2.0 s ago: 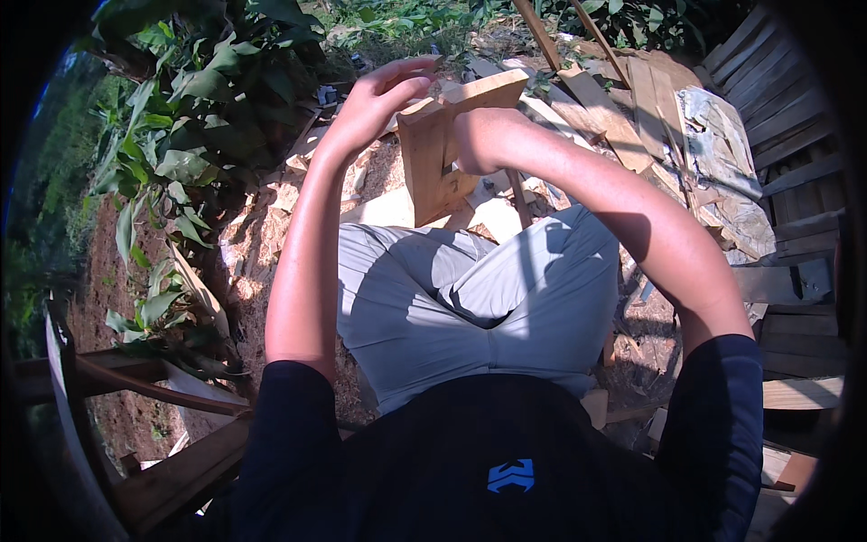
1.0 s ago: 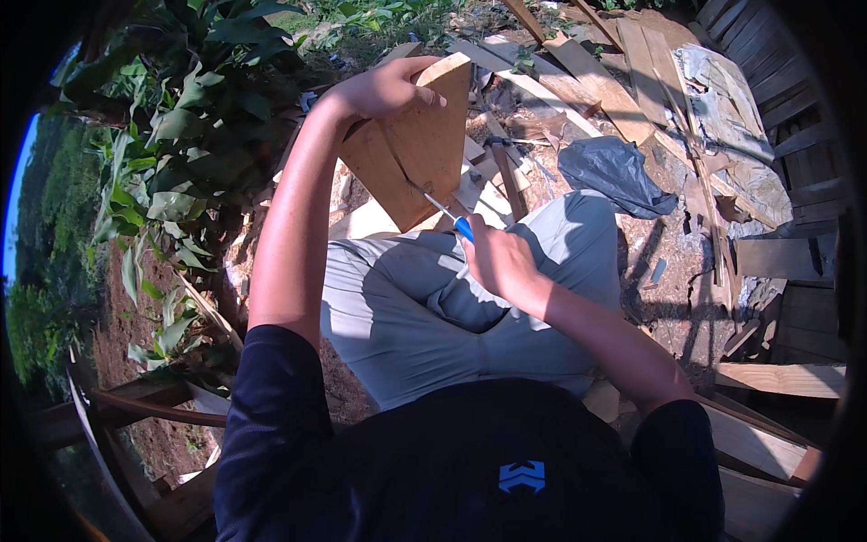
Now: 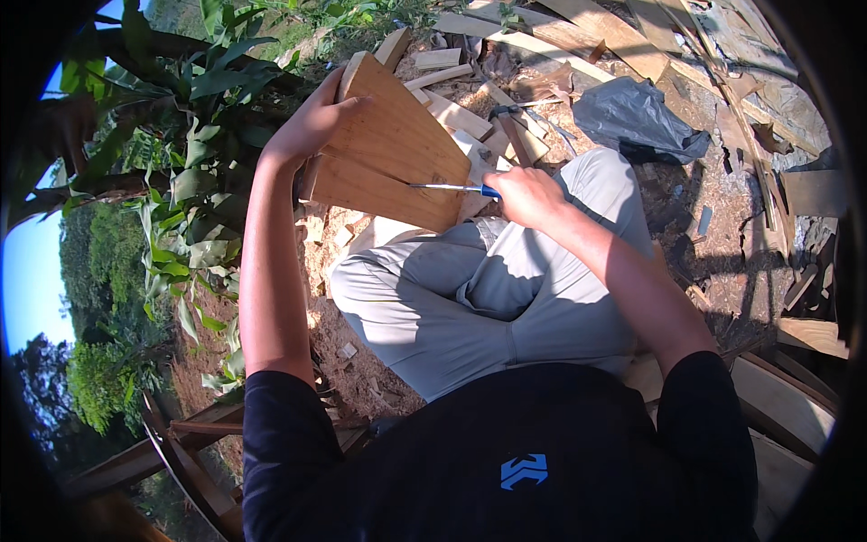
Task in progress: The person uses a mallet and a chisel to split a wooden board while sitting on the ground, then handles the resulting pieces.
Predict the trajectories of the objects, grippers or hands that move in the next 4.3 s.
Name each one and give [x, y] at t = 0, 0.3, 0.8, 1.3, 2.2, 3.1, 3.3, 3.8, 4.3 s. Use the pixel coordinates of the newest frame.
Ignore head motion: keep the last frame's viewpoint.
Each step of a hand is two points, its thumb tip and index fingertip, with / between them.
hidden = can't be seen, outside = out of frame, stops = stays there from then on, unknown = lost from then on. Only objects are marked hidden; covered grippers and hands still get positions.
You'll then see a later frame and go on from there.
wide wooden board: [386, 152] [394, 148] [393, 144] [397, 141] [403, 145] [389, 155] [386, 162] [383, 188] [381, 204]
blue-handled chisel: [467, 188] [471, 192] [484, 204] [484, 189] [488, 168] [488, 179] [490, 219] [490, 204] [494, 227]
left hand: [372, 94]/[359, 68] [343, 46]/[380, 55] [376, 50]/[386, 81] [380, 51]/[392, 82] [383, 55]/[398, 85] [353, 66]/[373, 94] [340, 77]/[365, 103] [328, 100]/[351, 122] [317, 118]/[345, 135]
right hand: [511, 196]/[497, 191] [513, 200]/[501, 195] [525, 210]/[511, 201] [534, 176]/[515, 175] [525, 142]/[508, 144] [531, 162]/[514, 160] [534, 234]/[519, 217] [545, 214]/[531, 196] [524, 246]/[523, 223]

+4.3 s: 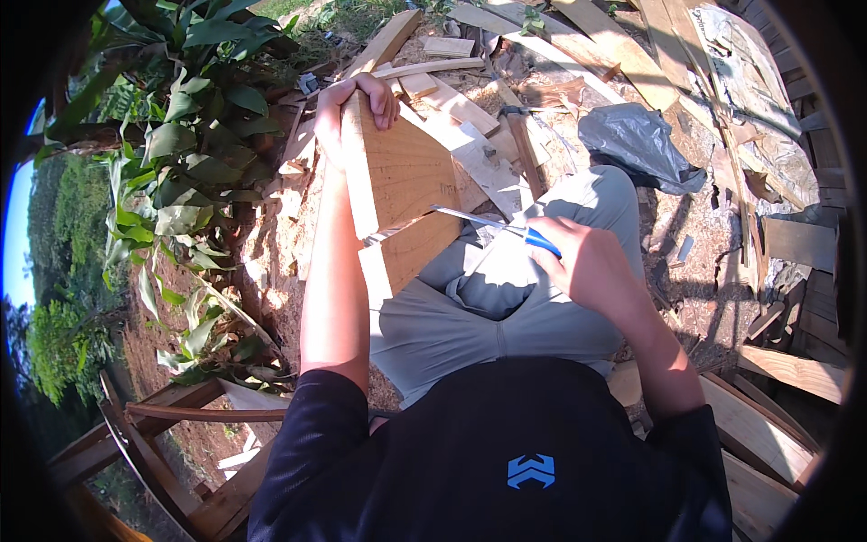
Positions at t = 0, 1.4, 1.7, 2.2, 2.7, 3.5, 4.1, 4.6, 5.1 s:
wide wooden board: [400, 190] [430, 180] [406, 148] [400, 145] [370, 163] [407, 146] [407, 154] stops
blue-handled chisel: [509, 230] [550, 186] [577, 189] [540, 164] [692, 208] [754, 242] hidden outside outside
reddish wooden wedge: [649, 289] [649, 289] [649, 289] [649, 289] [649, 289] [705, 247] [417, 13] [358, 52] [379, 52]
left hand: [344, 82]/[372, 108] [368, 79]/[399, 101] [292, 76]/[328, 88] [271, 85]/[310, 98] [259, 109]/[283, 104] [303, 84]/[320, 83] [309, 91]/[330, 87] stops
right hand: [538, 254]/[539, 230] [591, 206]/[589, 188] [575, 209]/[586, 204] [534, 183]/[540, 188] [680, 236]/[693, 232] [722, 243]/[740, 249] outside [358, 14]/outside [369, 24]/outside

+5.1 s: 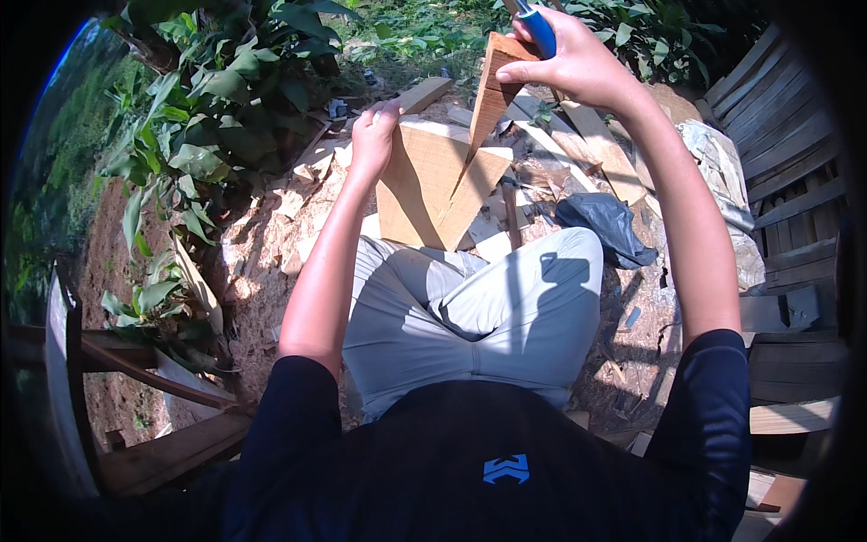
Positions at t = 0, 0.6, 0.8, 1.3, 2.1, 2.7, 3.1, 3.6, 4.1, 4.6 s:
blue-handled chisel: [534, 23] [530, 18] [624, 76] [592, 332] hidden hidden hidden hidden hidden hidden
reddish wooden wedge: [494, 88] [493, 85] [463, 75] [458, 70] [442, 89] [488, 86] [491, 93] [498, 99] [503, 100] [495, 99]
claw hammer with wooden handle: [511, 213] [511, 213] [511, 213] [511, 213] [483, 200] [671, 31] [645, 34] [614, 54] [591, 73] [653, 29]
left hand: [395, 103]/[401, 106] [501, 108]/[495, 80] [478, 94]/[474, 83] [477, 96]/[472, 91] [462, 125]/[453, 104] [495, 121]/[488, 107] [501, 127]/[493, 110] [499, 140]/[497, 116] [506, 146]/[500, 119] [498, 141]/[495, 118]
right hand: [503, 71]/[533, 50] [492, 65]/[515, 36] [605, 64]/[597, 83] [590, 333]/[599, 338] [481, 219]/[495, 199] [695, 85]/[676, 76] [667, 103]/[653, 88] [661, 124]/[657, 105] [648, 129]/[646, 113] [662, 107]/[655, 93]

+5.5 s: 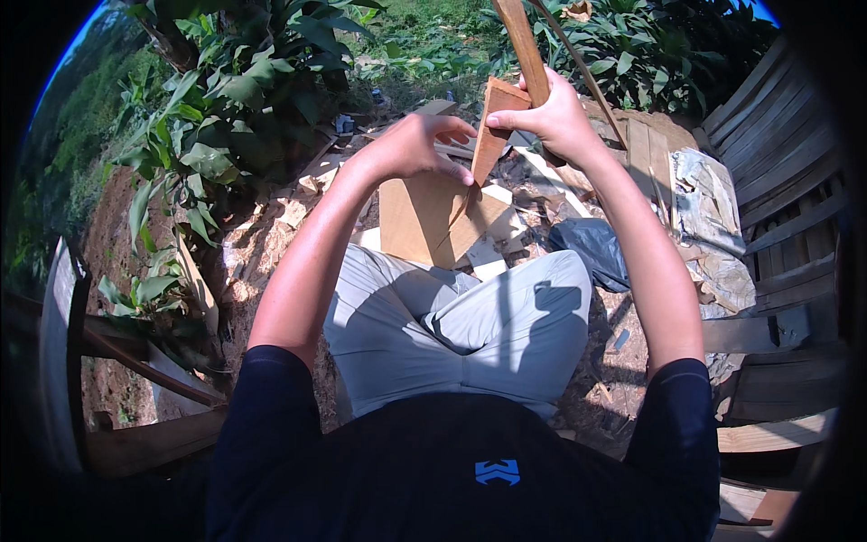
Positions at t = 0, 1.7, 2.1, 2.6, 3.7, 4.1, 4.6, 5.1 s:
wide wooden board: [433, 217] [465, 199] [471, 175] [418, 204] [401, 211] [411, 210] [402, 209] [416, 201]
reddish wooden wedge: [494, 129] [558, 140] [573, 132] [510, 178] [495, 158] stops
claw hammer with wooden handle: [523, 47] [610, 88] [627, 112] [546, 186] [475, 212] [522, 179] [500, 208] [520, 189]
left hand: [467, 176]/[466, 133] [428, 202]/[417, 185] [435, 162]/[420, 158] [405, 176]/[388, 185] [416, 250]/[414, 226] [412, 241]/[413, 224] [408, 235]/[409, 231] [399, 219]/[401, 205]
right hand: [490, 121]/[520, 83] [574, 123]/[589, 112] [591, 116]/[603, 117] [521, 175]/[523, 181] [480, 238]/[489, 240] [495, 195]/[508, 207] [466, 209]/[484, 219] [470, 185]/[488, 193]

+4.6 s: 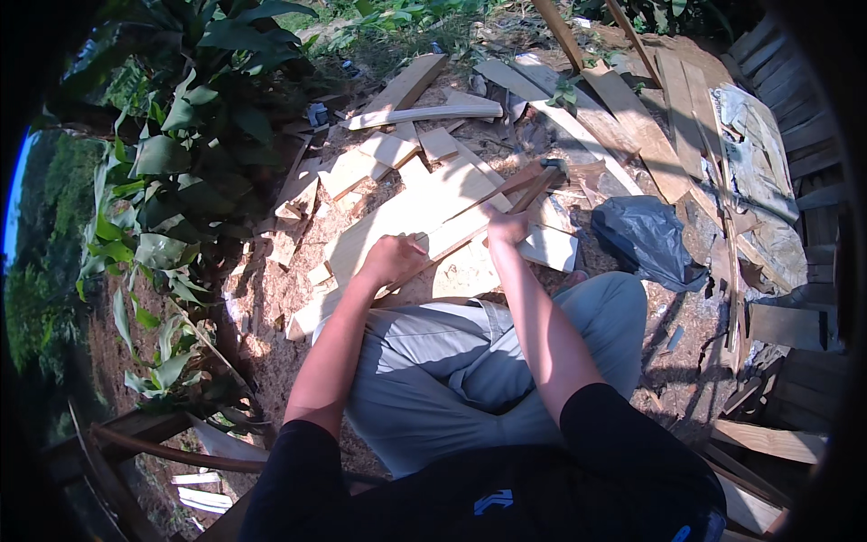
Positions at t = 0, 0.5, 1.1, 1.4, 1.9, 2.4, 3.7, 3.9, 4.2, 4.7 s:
wide wooden board: [406, 224] [421, 221] [391, 200] [389, 221] [418, 208] [528, 202] [467, 276] [476, 279] [497, 292] [497, 287]
claw hammer with wooden handle: [531, 194] [558, 182] [518, 55] [486, 74] [581, 146] [697, 216] [582, 137] [669, 123] hidden hidden
pale flat wooden plank: [454, 271] [454, 271] [454, 271] [454, 271] [406, 274] [384, 264] [362, 283] stops
left hand: [421, 261]/[421, 253] [403, 251]/[402, 229] [320, 180]/[263, 118] [266, 232]/[222, 201] [317, 334]/[308, 332] [308, 293]/[301, 305] [446, 264]/[445, 189] [458, 266]/[453, 209] [487, 281]/[475, 230] [495, 267]/[481, 216]
right hand: [487, 203]/[513, 210] [489, 185]/[515, 190] [448, 154]/[477, 119] [441, 191]/[465, 152] [507, 206]/[541, 178] [628, 218]/[662, 217] [534, 216]/[555, 184] [637, 187]/[628, 174] unknown

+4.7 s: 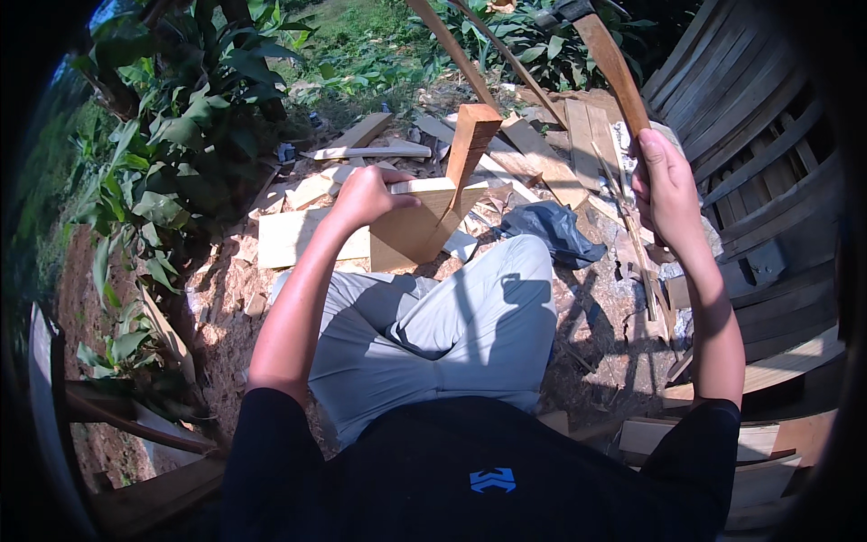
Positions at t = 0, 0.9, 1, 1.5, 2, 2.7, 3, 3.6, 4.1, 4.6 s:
wide wooden board: [417, 221] [420, 216] [419, 217] [425, 215] [427, 219] [435, 217] [436, 221] [430, 220] [433, 215] [416, 218]
claw hammer with wooden handle: [612, 68] [536, 117] [583, 51] [541, 120] [635, 54] [552, 121] [568, 98] [565, 131] [531, 133] [468, 123]
left hand: [414, 201]/[406, 176] [415, 198]/[402, 177] [415, 201]/[401, 181] [423, 198]/[408, 177] [424, 198]/[410, 179] [430, 200]/[418, 180] [431, 204]/[418, 187] [426, 200]/[408, 187] [413, 202]/[396, 179] [392, 205]/[383, 192]
right hand: [641, 134]/[629, 161] [572, 149]/[580, 167] [607, 116]/[605, 146] [596, 143]/[596, 157] [620, 110]/[615, 131] [604, 144]/[609, 156] [611, 145]/[610, 156] [578, 181]/[575, 196] [492, 179]/[509, 152] [471, 193]/[479, 163]

